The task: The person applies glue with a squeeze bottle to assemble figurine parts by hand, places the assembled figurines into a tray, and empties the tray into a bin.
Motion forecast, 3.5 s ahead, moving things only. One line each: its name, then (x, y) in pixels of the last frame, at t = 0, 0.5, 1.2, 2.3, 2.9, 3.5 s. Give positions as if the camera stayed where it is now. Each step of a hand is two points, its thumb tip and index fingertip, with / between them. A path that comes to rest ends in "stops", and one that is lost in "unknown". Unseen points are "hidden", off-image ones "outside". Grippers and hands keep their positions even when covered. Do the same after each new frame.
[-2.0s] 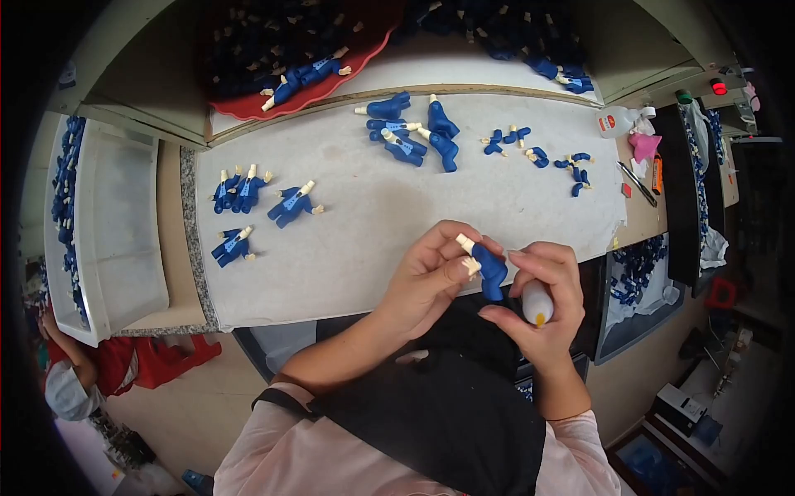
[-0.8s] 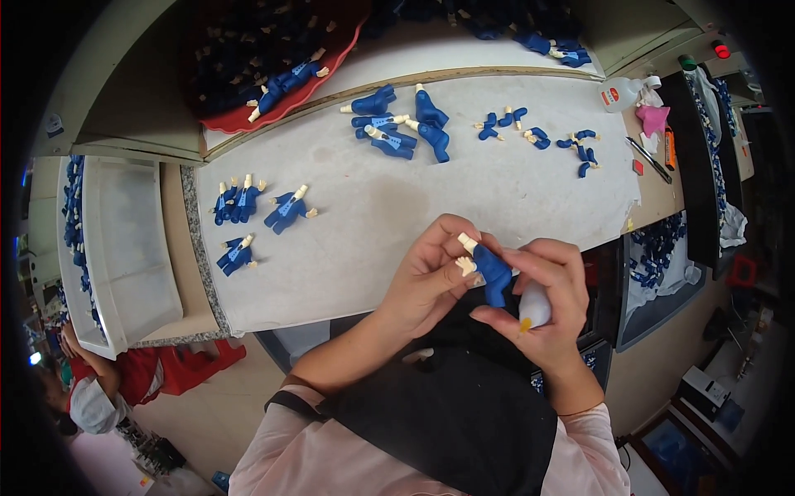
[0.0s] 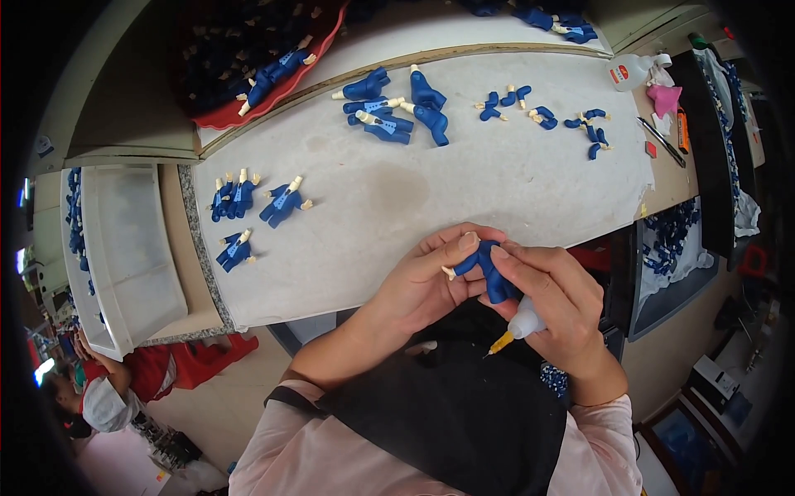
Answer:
translucent glue squeeze bottle with yellow nozzle: (525, 321) (536, 309) (548, 287) (537, 298) (529, 272) (559, 249)
blue figurine with arms: (491, 267) (499, 264) (488, 236) (486, 240) (474, 216) (337, 192)
left hand: (464, 229)/(498, 232) (470, 223)/(506, 232) (471, 253)/(469, 211) (479, 262)/(486, 226) (476, 240)/(483, 200) (334, 211)/(315, 168)
right hand: (508, 291)/(505, 254) (503, 289)/(510, 248) (496, 275)/(512, 254) (495, 274)/(507, 262) (485, 252)/(499, 234) (525, 235)/(534, 214)

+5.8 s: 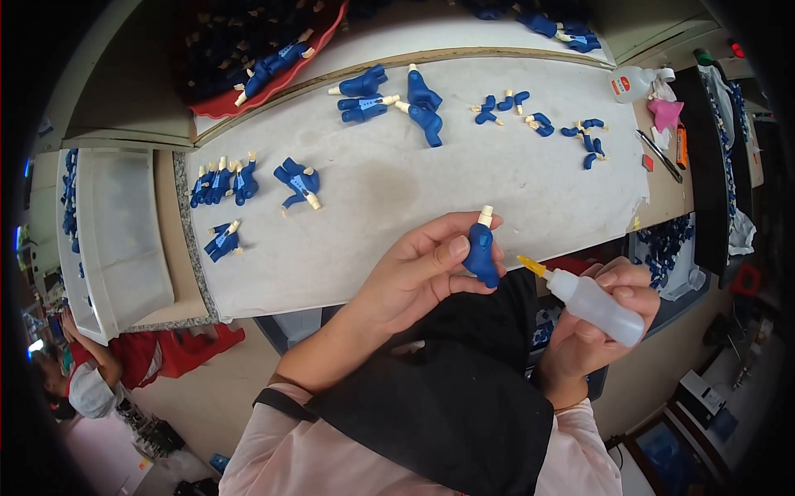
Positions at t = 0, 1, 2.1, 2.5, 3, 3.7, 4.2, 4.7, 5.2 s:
translucent glue squeeze bottle with yellow nozzle: (594, 306) hidden (546, 319) (548, 316) (548, 310) (621, 224) (566, 143) (623, 241) (579, 286)
blue figurine body: (481, 252) (485, 253) (479, 241) (483, 248) (484, 253) (460, 234) (454, 235) (468, 235) (490, 256)
small blue figurine arm: (539, 126) (539, 126) (539, 126) (539, 126) (539, 126) (539, 126) (538, 127) (549, 211) (507, 258)
left hand: (460, 238)/(494, 220) (466, 239)/(495, 218) (464, 238)/(484, 209) (467, 236)/(493, 216) (469, 238)/(495, 222) (437, 219)/(473, 202) (429, 223)/(466, 203) (447, 228)/(478, 208) (474, 255)/(494, 233)

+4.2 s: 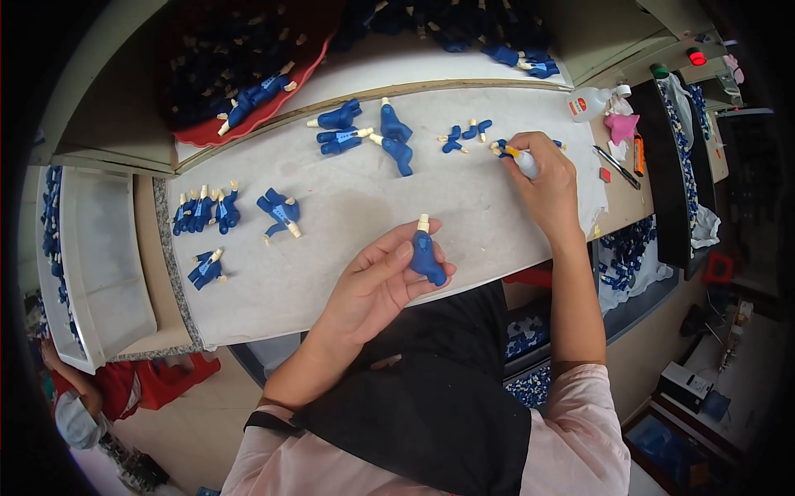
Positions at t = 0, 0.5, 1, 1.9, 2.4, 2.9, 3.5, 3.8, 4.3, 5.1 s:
translucent glue squeeze bottle with yellow nozzle: (525, 162) (581, 247) (545, 291) (524, 314) (508, 330) (497, 352) (495, 303) (490, 296) (393, 272) (465, 278)
blue figurine body: (426, 254) (438, 254) (459, 271) (462, 279) (454, 281) (454, 302) (453, 277) (442, 264) (349, 242) (409, 248)
small blue figurine arm: (499, 150) (511, 227) (475, 272) (465, 276) (451, 289) (443, 297) hidden hidden hidden hidden
left hand: (402, 245)/(435, 225) (419, 249)/(446, 228) (446, 272)/(462, 250) (453, 276)/(470, 257) (439, 265)/(470, 262) (437, 275)/(472, 280) (434, 259)/(458, 257) (422, 244)/(447, 240) (332, 227)/(359, 218) (383, 229)/(412, 222)
right hand: (511, 162)/(518, 147) (518, 238)/(528, 226) (488, 283)/(507, 271) (481, 279)/(483, 269) (465, 304)/(484, 284) (469, 325)/(474, 303) (466, 290)/(470, 272) (465, 285)/(462, 268) (356, 268)/(353, 244) (416, 270)/(423, 249)

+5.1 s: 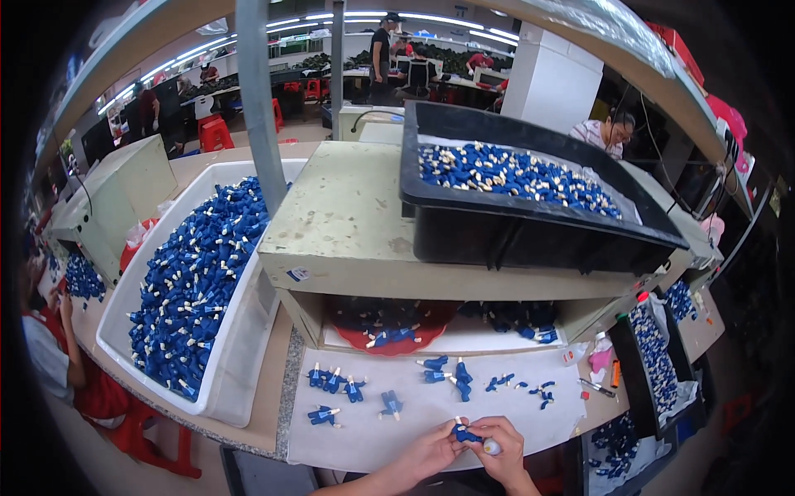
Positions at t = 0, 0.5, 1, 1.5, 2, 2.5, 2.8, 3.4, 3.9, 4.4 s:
translucent glue squeeze bottle with yellow nozzle: (492, 446) (510, 454) (504, 460) (501, 473) (514, 462) (516, 454) (513, 460) (505, 477) stops
blue figurine body: (463, 433) (485, 440) (479, 440) (481, 445) (485, 445) (490, 445) (485, 447) stops
left hand: (450, 423)/(465, 422) (474, 427)/(487, 428) (466, 429)/(483, 429) (470, 432)/(493, 430) (473, 433)/(489, 431) (472, 433)/(487, 438) (470, 432)/(487, 436) (470, 441)/(488, 439) (470, 441)/(486, 441) (476, 439)/(492, 438)
right hand: (466, 443)/(473, 432) (489, 447)/(495, 438) (485, 449)/(491, 439) (487, 460)/(491, 449) (489, 455)/(496, 445) (490, 451)/(498, 441) (490, 451)/(497, 441) (483, 464)/(488, 455) stops

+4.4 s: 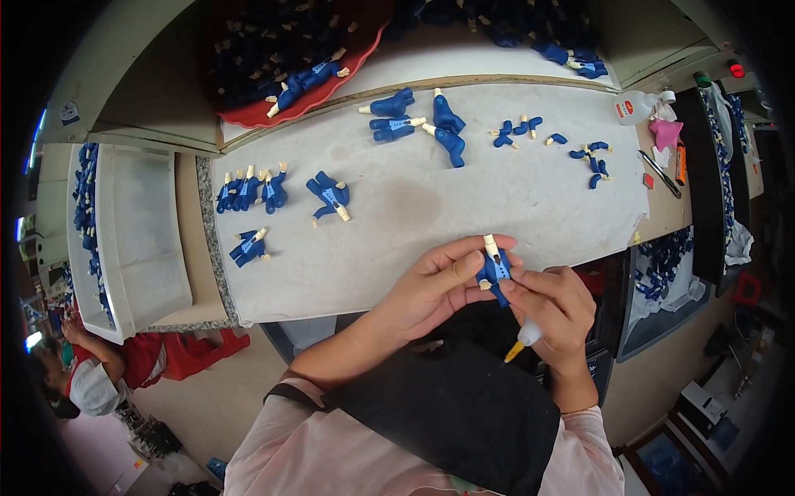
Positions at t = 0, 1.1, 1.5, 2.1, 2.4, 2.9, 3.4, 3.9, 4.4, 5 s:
translucent glue squeeze bottle with yellow nozzle: (529, 332) (564, 333) (554, 331) (547, 328) (546, 329) (547, 326) (549, 323) (570, 316) (620, 204) (586, 282)
blue figurine body: (496, 272) (481, 281) (480, 282) (478, 280) (479, 276) (477, 268) (480, 277) (481, 270) (467, 261) (500, 267)
small blue figurine arm: (594, 180) (594, 180) (594, 180) (594, 180) (594, 180) (594, 180) (594, 180) (594, 180) (595, 181) (546, 255)
left hand: (480, 255)/(512, 247) (470, 263)/(495, 249) (471, 263)/(496, 249) (471, 259)/(491, 244) (472, 260)/(485, 238) (472, 260)/(483, 236) (473, 257)/(491, 238) (474, 254)/(496, 240) (448, 243)/(464, 229) (483, 252)/(493, 235)
right hand: (506, 296)/(510, 286) (513, 348)/(573, 325) (513, 347)/(563, 317) (509, 343)/(558, 320) (509, 343)/(554, 319) (510, 343)/(557, 311) (510, 344)/(559, 307) (531, 331)/(587, 301) (612, 199)/(619, 174) (549, 265)/(556, 250)

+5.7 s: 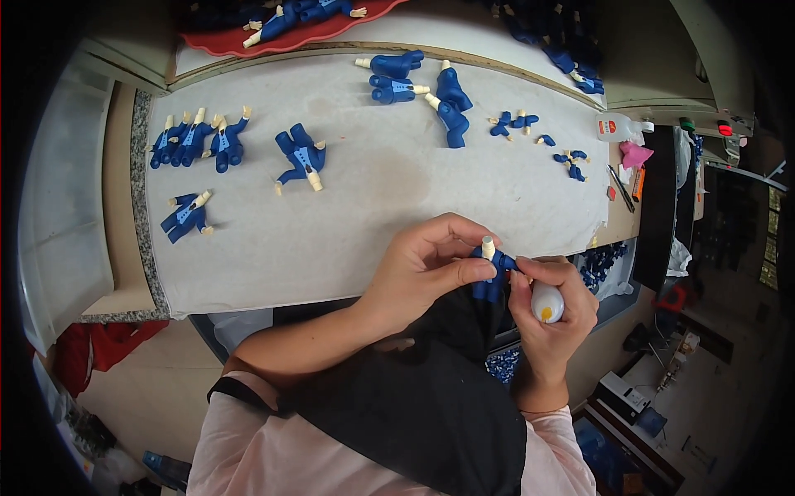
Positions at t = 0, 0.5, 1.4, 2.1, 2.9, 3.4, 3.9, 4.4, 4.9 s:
translucent glue squeeze bottle with yellow nozzle: (547, 303) (542, 310) (547, 305) (541, 282) (540, 261) (531, 258) (526, 233) (533, 235) (528, 251)
blue figurine body: (489, 270) (489, 274) (488, 268) (485, 264) (483, 253) (481, 245) (485, 216) (494, 218) (489, 234)
small blue figurine arm: (509, 263) (509, 267) (507, 269) (498, 259) (499, 245) hidden hidden hidden hidden
left hand: (487, 271)/(488, 244) (486, 271)/(489, 248) (483, 281)/(490, 254) (486, 270)/(487, 247) (487, 255)/(485, 236) (481, 242)/(482, 221) (479, 217)/(482, 194) (491, 216)/(496, 198) (487, 238)/(494, 223)
right hand: (511, 274)/(526, 265) (512, 275)/(528, 267) (511, 285)/(527, 271) (509, 279)/(519, 260) (508, 265)/(517, 246) (504, 265)/(514, 247) (511, 241)/(512, 216) (514, 232)/(522, 216) (515, 253)/(511, 235)

